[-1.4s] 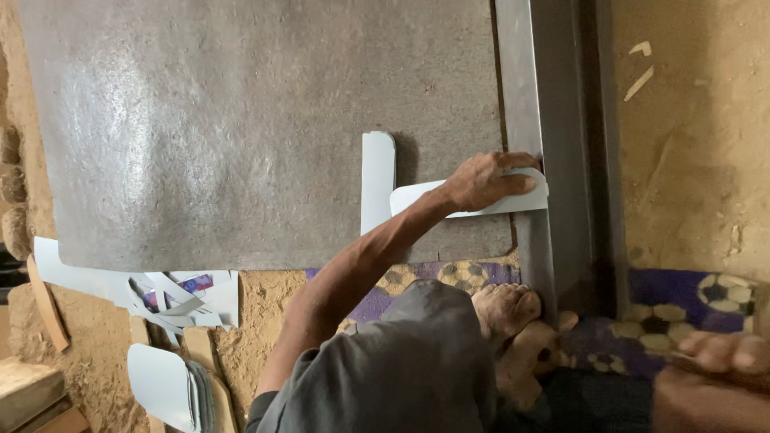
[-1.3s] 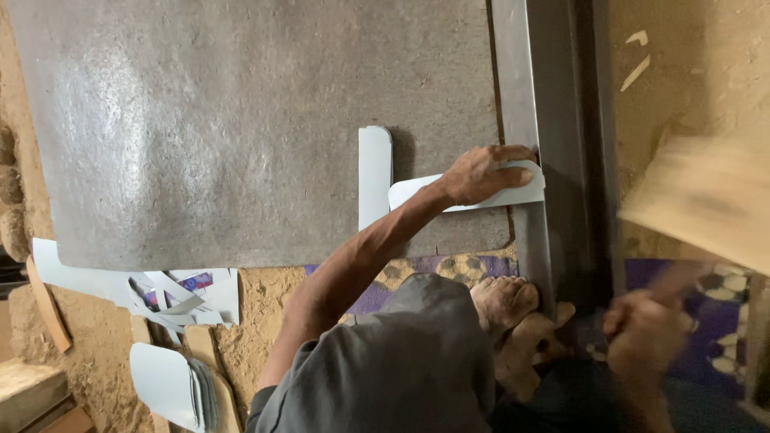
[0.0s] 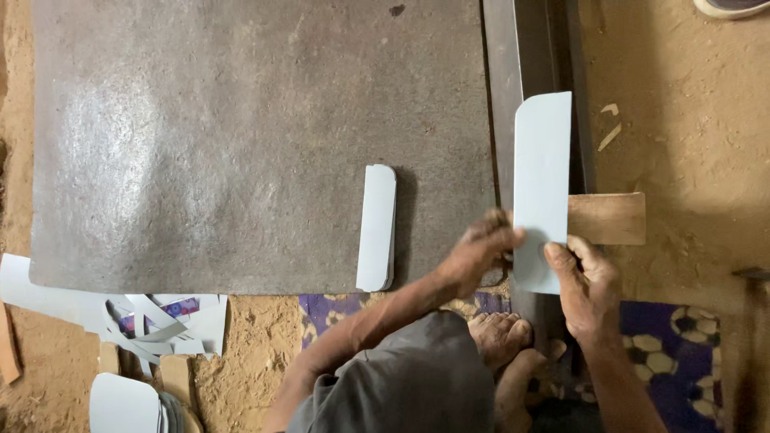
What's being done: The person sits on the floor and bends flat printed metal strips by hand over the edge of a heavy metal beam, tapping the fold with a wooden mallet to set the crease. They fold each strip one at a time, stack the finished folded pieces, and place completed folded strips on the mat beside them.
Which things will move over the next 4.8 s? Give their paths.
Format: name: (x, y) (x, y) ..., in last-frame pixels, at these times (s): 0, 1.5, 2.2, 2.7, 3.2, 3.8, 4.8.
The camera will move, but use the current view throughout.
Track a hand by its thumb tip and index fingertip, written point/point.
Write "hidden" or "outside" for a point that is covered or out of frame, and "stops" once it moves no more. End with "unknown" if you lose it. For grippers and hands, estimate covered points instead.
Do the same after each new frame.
pale blue metal strip: (541, 192) (506, 161) (502, 156) (510, 156) (506, 152) (520, 153) (524, 171)
wooden mallet: (590, 224) (588, 235) (698, 395) (658, 226) (588, 134) (644, 103) (696, 60)
left hand: (519, 231)/(520, 225) (515, 220)/(513, 202) (511, 216)/(508, 199) (518, 214)/(521, 199) (509, 174)/(482, 150) (539, 135)/(506, 91) (548, 147)/(519, 106)
right hand: (551, 246)/(548, 241) (650, 325)/(628, 334) (714, 378)/(692, 367) (630, 304)/(612, 324) (530, 224)/(551, 231) (599, 202)/(583, 229) (673, 198)/(674, 187)

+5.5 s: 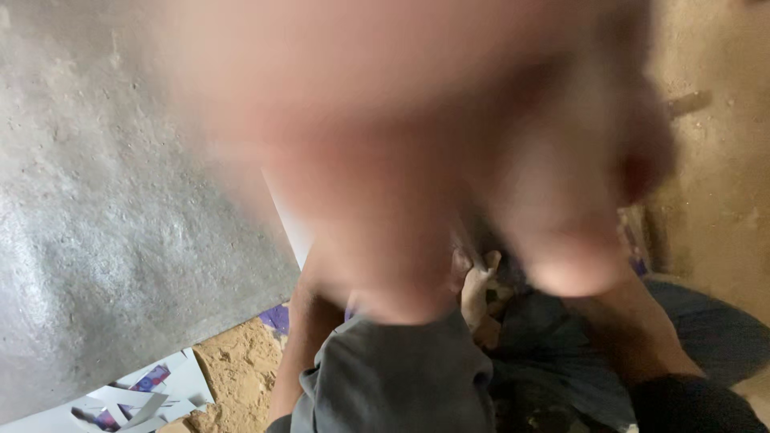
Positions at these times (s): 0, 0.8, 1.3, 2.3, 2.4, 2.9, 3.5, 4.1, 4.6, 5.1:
pale blue metal strip: (395, 110) (397, 111) (398, 109) (408, 152) (405, 138) (392, 110) (393, 110) (395, 114) (390, 109) (390, 109)
wooden mallet: (444, 16) (439, 63) hidden hidden (447, 121) (447, 121) (433, 35) (440, 39) (441, 60) (435, 61)
left hand: (397, 80)/(352, 49) (393, 67)/(350, 45) (392, 59)/(346, 35) (388, 131)/(355, 102) (402, 145)/(370, 106) (419, 159)/(375, 90) (419, 156)/(374, 88) (420, 154)/(375, 85) (416, 158)/(372, 91) (414, 157)/(370, 89)
right hand: (474, 48)/(471, 72) (459, 109)/(463, 130) (461, 148)/(467, 143) (439, 180)/(442, 178) (438, 177)/(445, 174) (437, 172)/(442, 166) (451, 152)/(472, 112) (474, 150)/(493, 142) (468, 162)/(484, 158) (467, 164)/(484, 158)

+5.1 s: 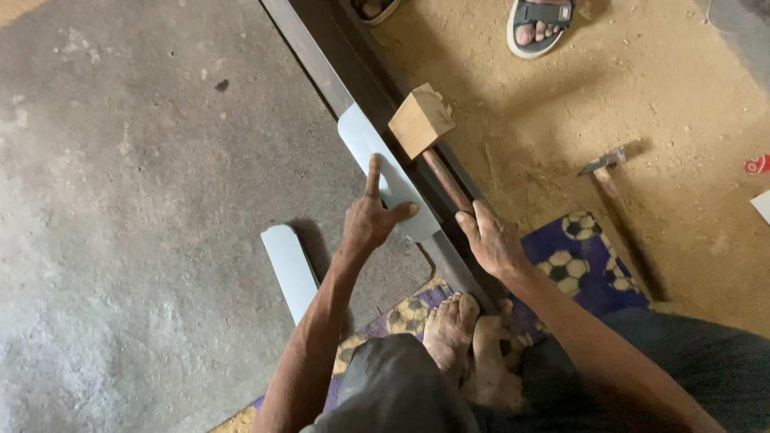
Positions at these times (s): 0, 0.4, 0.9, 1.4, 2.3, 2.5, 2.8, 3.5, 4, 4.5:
pale blue metal strip: (389, 173) (388, 176) (386, 170) (386, 169) (384, 169) (384, 169) (384, 169) (397, 186) (422, 205) (436, 246)
wooden mallet: (423, 132) (421, 134) (423, 132) (420, 120) (464, 115) (420, 105) (456, 103) (494, 133) (556, 180) (561, 194)
left hand: (414, 212)/(369, 158) (413, 211)/(369, 157) (414, 212)/(368, 157) (415, 211)/(370, 157) (416, 211)/(369, 156) (415, 211)/(369, 157) (414, 213)/(369, 160) (413, 213)/(376, 178) (434, 247)/(406, 214) (447, 275)/(416, 245)
right hand: (461, 215)/(475, 210) (458, 217)/(472, 210) (461, 218)/(474, 212) (470, 205)/(483, 203) (485, 189)/(489, 188) (469, 171)/(477, 174) (488, 188)/(501, 190) (496, 239)/(507, 244) (551, 294)/(554, 307) (559, 312)/(559, 321)

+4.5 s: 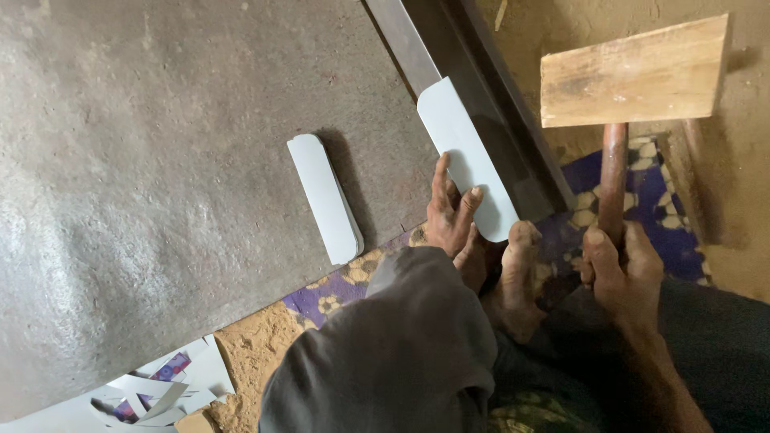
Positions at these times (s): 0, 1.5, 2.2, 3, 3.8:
wooden mallet: (628, 94) (617, 122) (637, 153) (662, 193) (532, 70)
left hand: (476, 189)/(446, 158) (439, 100)/(436, 90) (444, 117)/(423, 91) (462, 133)/(431, 92) (459, 129)/(430, 93)
right hand: (596, 231)/(594, 242) (643, 233)/(627, 235) (670, 249)/(650, 251) (659, 193)/(626, 204) (559, 159)/(566, 178)

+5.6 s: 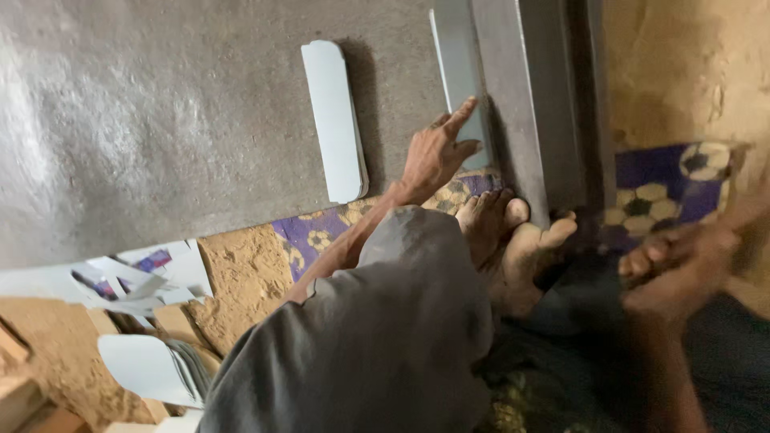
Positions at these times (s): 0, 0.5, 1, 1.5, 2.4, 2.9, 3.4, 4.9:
pale blue metal strip: (462, 84) (531, 78) (502, 62) (504, 59) (510, 101) (505, 74) (506, 64) (507, 62)
wooden mallet: (748, 210) (745, 120) (675, 145) (758, 231) (748, 166) (624, 104) (651, 135) (702, 192)
left hand: (492, 146)/(485, 87) (520, 131)/(523, 92) (525, 156)/(495, 81) (528, 152)/(494, 76) (532, 192)/(506, 115) (515, 142)/(511, 135) (514, 136)/(506, 112) (516, 136)/(509, 120)
right hand: (692, 248)/(659, 247) (648, 237)/(632, 247) (627, 249)/(610, 261) (693, 248)/(659, 241) (722, 205)/(667, 204) (608, 216)/(623, 231) (625, 251)/(620, 264) (647, 267)/(656, 275)

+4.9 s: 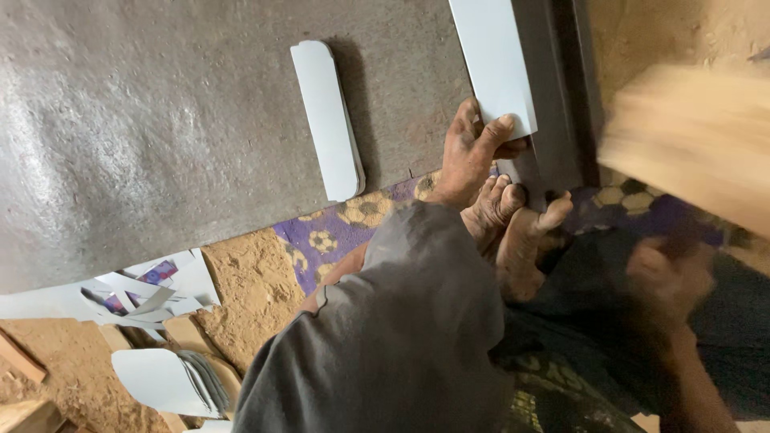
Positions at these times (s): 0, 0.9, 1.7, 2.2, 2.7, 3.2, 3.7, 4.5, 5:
pale blue metal strip: (492, 46) (506, 99) stops
wooden mallet: (698, 162) (668, 111) (697, 156) (721, 192) outside (685, 111) (744, 207) (653, 126) (598, 78)
left hand: (506, 118)/(499, 104) (525, 193)/(526, 184) (483, 24)/(487, 4) (484, 23)/(488, 4) (480, 24)/(484, 3) outside/(482, 0) outside/(490, 9) (489, 16)/(480, 10) (492, 17)/(483, 5)
right hand: (648, 242)/(658, 250) (646, 235)/(652, 262) (697, 206)/(702, 190) (742, 167)/(697, 152) (607, 140)/(629, 159) (722, 238)/(687, 233) (646, 244)/(652, 251) (746, 225)/(703, 227) (653, 193)/(662, 180)

